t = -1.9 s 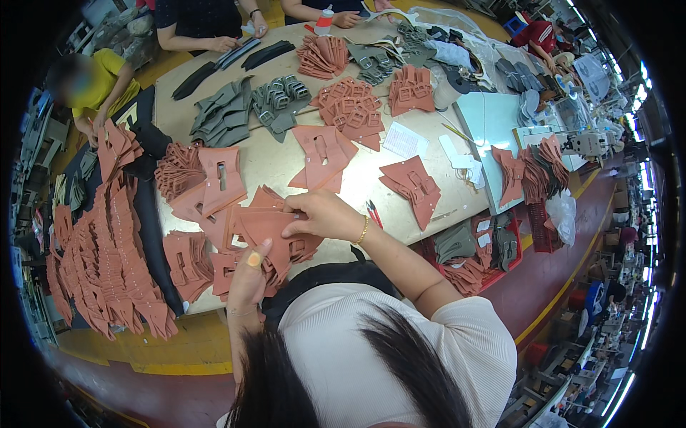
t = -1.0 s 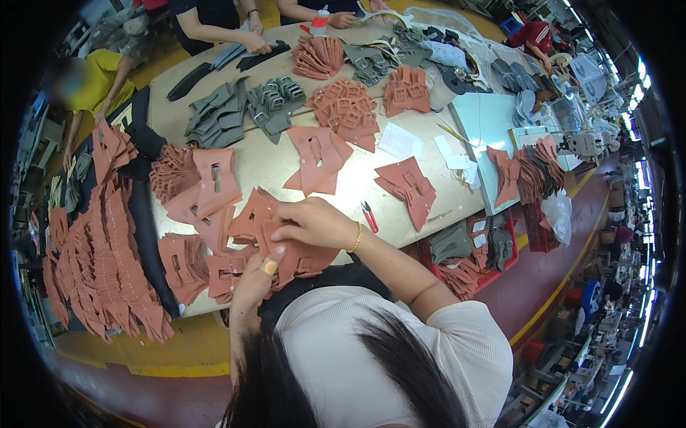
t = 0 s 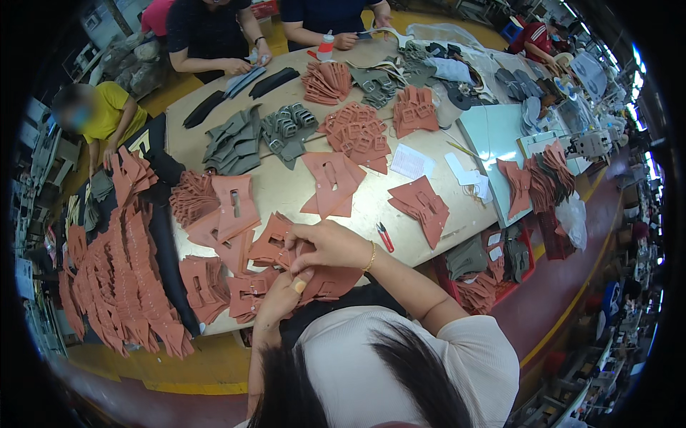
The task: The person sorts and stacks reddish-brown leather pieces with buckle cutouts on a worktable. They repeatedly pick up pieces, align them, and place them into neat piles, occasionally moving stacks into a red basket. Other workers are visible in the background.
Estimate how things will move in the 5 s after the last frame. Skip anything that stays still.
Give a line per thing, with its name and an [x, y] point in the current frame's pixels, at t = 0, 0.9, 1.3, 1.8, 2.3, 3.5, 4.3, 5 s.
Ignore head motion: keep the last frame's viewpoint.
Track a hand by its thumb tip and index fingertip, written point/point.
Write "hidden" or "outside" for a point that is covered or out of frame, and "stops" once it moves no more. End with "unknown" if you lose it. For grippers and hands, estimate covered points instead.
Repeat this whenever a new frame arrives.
reddish-brown leather piece with buckles: hidden hidden hidden hidden hidden [287, 248] [285, 247] [354, 189]
left hand: [308, 265]/[312, 276] [305, 266]/[309, 271] [304, 265]/[306, 273] [292, 259]/[299, 261] [307, 267]/[309, 277] [266, 253]/[265, 240] [264, 249]/[270, 236] [235, 247]/[267, 229]
right hand: [294, 259]/[295, 250] [297, 254]/[306, 248] [301, 253]/[306, 245] [304, 250]/[312, 243] [296, 252]/[304, 249] [313, 248]/[324, 237] [317, 224]/[317, 225] [368, 186]/[368, 183]

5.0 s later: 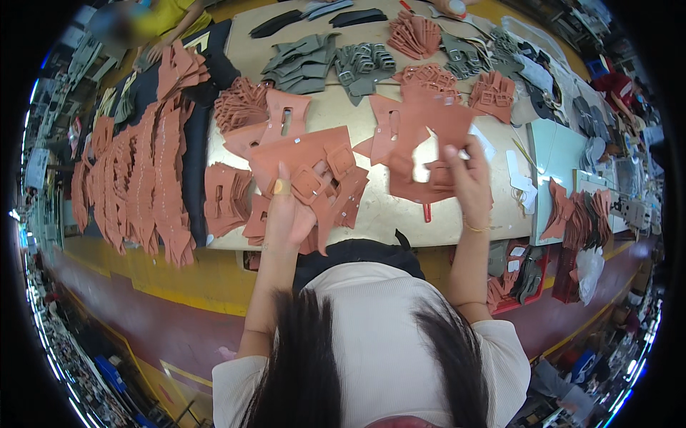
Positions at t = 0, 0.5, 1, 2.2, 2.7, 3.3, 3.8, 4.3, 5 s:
stack of reddish-brown buckled leather pieces: [334, 193] [304, 191] [306, 183] [311, 186] [311, 186] [324, 181] [329, 183] [328, 185] [327, 189]
reddish-brown leather piece with buckles: [429, 144] [359, 167] [374, 167] [391, 180] [389, 189] [324, 176] stops
pinkish leather pieces with slot cutouts: [386, 126] [386, 126] [386, 126] [386, 126] [386, 126] [386, 126] [386, 126] [388, 132] [390, 145]
left hand: [280, 163]/[319, 154] [260, 166]/[312, 147] [302, 189]/[325, 159] [373, 181]/[389, 171] [365, 173]/[377, 168] [316, 189]/[298, 186] [322, 195]/[297, 194] [322, 195]/[294, 183] [311, 194]/[288, 185]
right hand: [445, 147]/[443, 144] [402, 162]/[394, 151] [412, 160]/[405, 151] [418, 176]/[419, 166] [411, 203]/[404, 194] [346, 183]/[349, 165] [412, 135]/[421, 131] [403, 137]/[412, 138] [411, 155]/[426, 155]

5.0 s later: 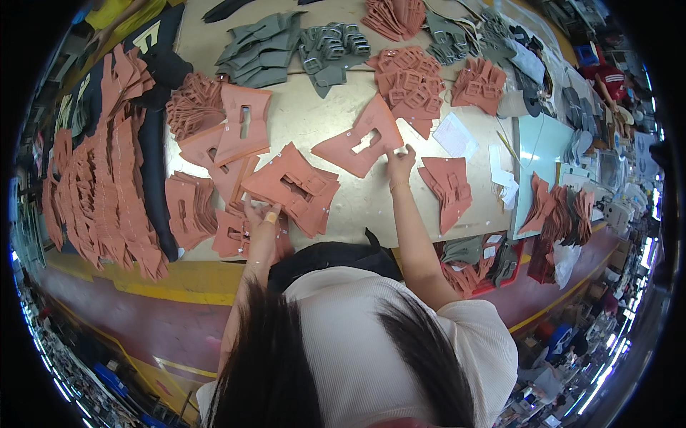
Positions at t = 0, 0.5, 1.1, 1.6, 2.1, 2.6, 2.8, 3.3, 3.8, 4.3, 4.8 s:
stack of reddish-brown buckled leather pieces: [295, 188] [281, 184] stops
pinkish leather pieces with slot cutouts: [362, 140] [341, 123] [302, 177] [243, 120] stops
small bunch of reddish-brown buckled leather pieces: [449, 190] [449, 190] [449, 190] [449, 190] [449, 190] [449, 190] [449, 183] [347, 221] [322, 208] [317, 227] [320, 254]
left hand: [277, 207]/[253, 194] [268, 186]/[226, 163] [299, 167]/[298, 159] [221, 137]/[214, 124] [198, 151]/[187, 137] [199, 166]/[192, 151] [256, 164]/[256, 144] [259, 189]/[336, 162] [226, 187]/[308, 146] [232, 229]/[315, 160] [272, 249]/[311, 178]
right hand: [385, 147]/[402, 146] [346, 136]/[350, 132] [349, 139]/[358, 122] [375, 185]/[377, 179] [455, 184]/[467, 182] [446, 187]/[455, 179] [449, 178]/[454, 164] [400, 182]/[406, 172] [559, 221]/[548, 210] [514, 209]/[500, 200] [405, 182]/[392, 188]

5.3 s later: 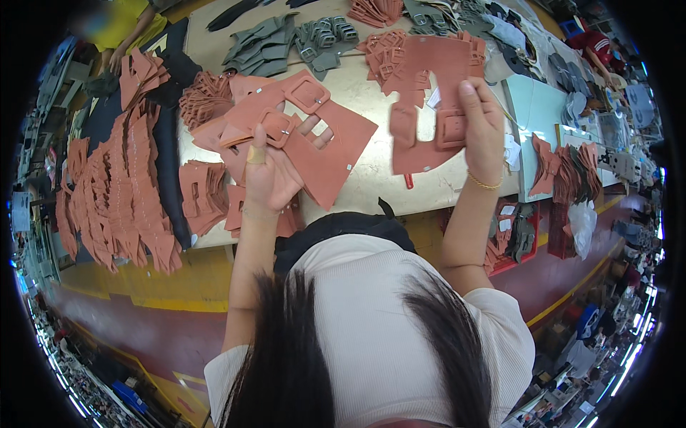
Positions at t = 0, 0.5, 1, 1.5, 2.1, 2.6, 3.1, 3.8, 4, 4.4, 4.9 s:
small bunch of reddish-brown buckled leather pieces: [305, 128] [303, 131] [321, 136] [321, 136] [320, 137] [276, 122] [281, 158] [271, 147] [270, 147] [275, 150] [286, 171]
left hand: [253, 124]/[289, 103] [254, 121]/[299, 100] [276, 133]/[316, 118] [272, 140]/[306, 115] [263, 129]/[306, 108] [263, 145]/[305, 126] [239, 136]/[300, 105] [227, 136]/[281, 102] [222, 138]/[280, 101] [231, 131]/[285, 100] [262, 139]/[291, 120]
right hand: [461, 83]/[450, 87] [441, 85]/[426, 89] [353, 112]/[350, 94] [387, 110]/[387, 91] [400, 102]/[400, 91] [344, 135]/[340, 124] [354, 183]/[348, 163] [485, 112]/[478, 99] [497, 111]/[493, 97] [467, 93]/[463, 81] [347, 200]/[328, 185]

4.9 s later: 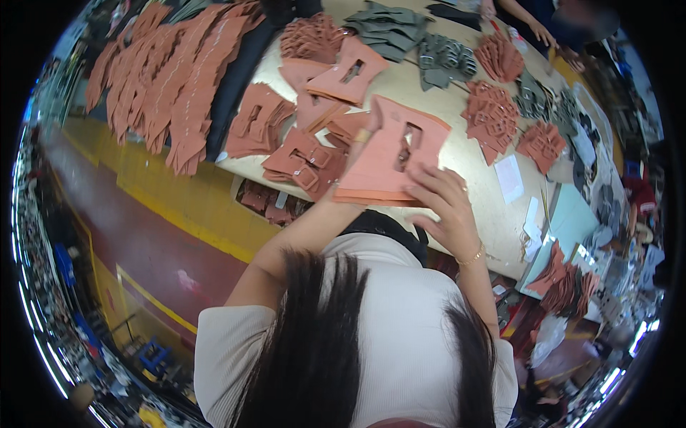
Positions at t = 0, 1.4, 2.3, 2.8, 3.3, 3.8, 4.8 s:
small bunch of reddish-brown buckled leather pieces: [394, 153] [307, 169] [306, 167] [306, 162] [310, 162] hidden hidden
thick stack of reddish-brown buckled leather pieces: [305, 164] [307, 173] [306, 170] [306, 165] [309, 164] [277, 159] [460, 249]
left hand: [376, 110]/[405, 110] [291, 168]/[313, 159] [288, 167]/[304, 169] [291, 161]/[301, 159] [295, 158]/[305, 155] [284, 152]/[290, 147] [461, 244]/[458, 232]
right hand: [416, 208]/[412, 186] [314, 148]/[318, 129] [290, 410]/[260, 399] [404, 411]/[393, 405] [368, 228]/[363, 217] [354, 210]/[352, 198] [468, 275]/[465, 264]

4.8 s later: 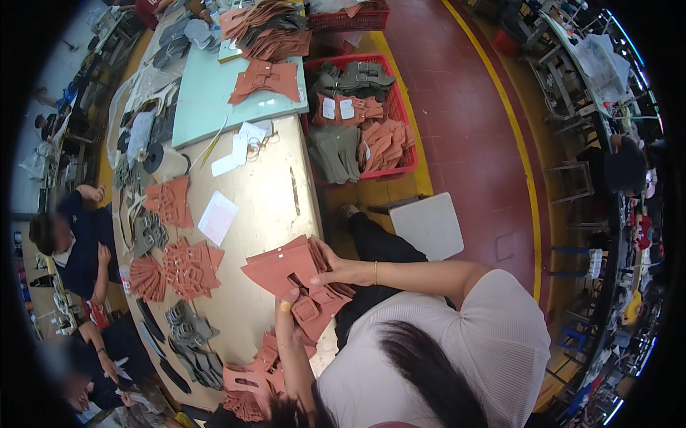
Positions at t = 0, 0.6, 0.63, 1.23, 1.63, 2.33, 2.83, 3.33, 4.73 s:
thick stack of reddish-brown buckled leather pieces: [300, 284] [348, 115] [350, 112] [374, 98] [429, 95] [423, 106] [377, 110] [378, 112] [376, 119]
left hand: [295, 291]/[290, 276] [340, 119]/[339, 124] [345, 115]/[343, 120] [378, 97]/[364, 98] [378, 83]/[375, 85] [366, 110]/[366, 102] [362, 117]/[357, 109] [363, 117]/[358, 105] [371, 122]/[362, 105]
right hand: [313, 280]/[313, 239] [359, 121]/[367, 109] [364, 117]/[371, 106] [388, 95]/[394, 100] [443, 101]/[432, 102] [438, 109]/[433, 111] [385, 106]/[392, 101] [383, 111]/[397, 106] [379, 137]/[373, 123]

